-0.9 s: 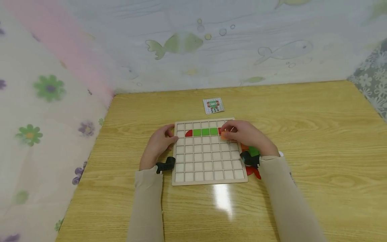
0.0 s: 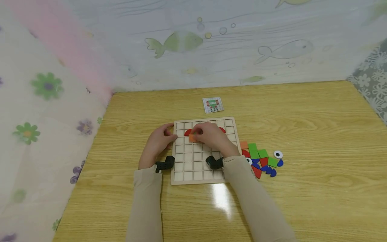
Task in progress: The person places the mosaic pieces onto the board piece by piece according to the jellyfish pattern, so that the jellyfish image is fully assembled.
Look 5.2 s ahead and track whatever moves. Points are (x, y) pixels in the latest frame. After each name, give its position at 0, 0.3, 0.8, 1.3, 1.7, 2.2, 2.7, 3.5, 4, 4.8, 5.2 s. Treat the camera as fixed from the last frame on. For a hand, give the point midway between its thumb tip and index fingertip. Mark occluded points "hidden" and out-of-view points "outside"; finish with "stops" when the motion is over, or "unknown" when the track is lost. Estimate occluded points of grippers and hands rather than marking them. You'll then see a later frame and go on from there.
round white eye piece: (278, 155) (278, 155) (278, 155) (278, 155) (278, 155) (278, 155) (278, 155) (277, 154) (278, 154) (247, 142) (231, 139)
right hand: (191, 136) (187, 136) (187, 138) (191, 137) (206, 140) (231, 140) (258, 143) (273, 154) (274, 155) (245, 140) (230, 137)

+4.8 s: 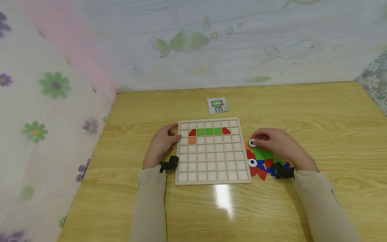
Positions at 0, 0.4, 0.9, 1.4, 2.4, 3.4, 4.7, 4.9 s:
round white eye piece: (253, 143) (236, 140) (221, 138) (210, 136) (201, 140) stops
right hand: (250, 141) (235, 138) (220, 135) (208, 134) (200, 138) (200, 134) (242, 150) (247, 157)

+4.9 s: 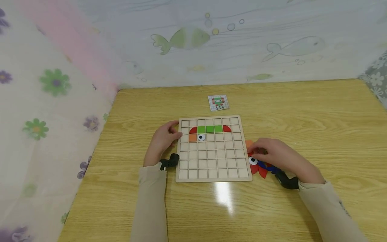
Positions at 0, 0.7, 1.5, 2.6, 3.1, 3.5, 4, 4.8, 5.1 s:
round white eye piece: (253, 161) (253, 160) (246, 148) (221, 135) stops
right hand: (248, 156) (250, 162) (242, 148) (219, 133) (218, 135) (217, 135) (216, 136) (234, 131) (244, 135)

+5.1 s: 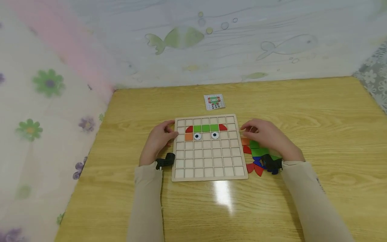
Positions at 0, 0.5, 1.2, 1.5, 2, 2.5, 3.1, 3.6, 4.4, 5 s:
orange square tile: (245, 141) (245, 141) (245, 139) (242, 134) (231, 133) (225, 134) stops
right hand: (239, 133) (241, 140) (241, 137) (238, 133) (228, 130) (223, 132) (222, 134) (229, 130) (240, 139) (243, 150)

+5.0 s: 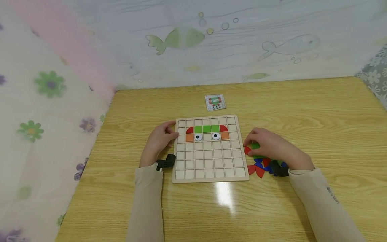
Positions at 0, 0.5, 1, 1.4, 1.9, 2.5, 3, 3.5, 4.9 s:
red quarter-circle tile: (247, 149) (247, 145) (233, 144) (220, 143) (203, 146) (191, 146) stops
right hand: (244, 151) (243, 147) (228, 144) (216, 142) (199, 144) (190, 146) (187, 148) (186, 150) (189, 146)

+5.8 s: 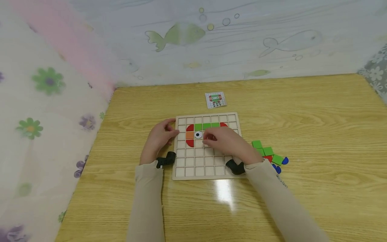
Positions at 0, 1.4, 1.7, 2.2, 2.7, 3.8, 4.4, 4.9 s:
green square tile: (257, 144) (257, 144) (257, 144) (258, 141) (244, 137) (206, 141) (200, 143) (198, 144)
right hand: (202, 142) (252, 143) (254, 145) (253, 141) (240, 135) (203, 142) (199, 144) (198, 144)

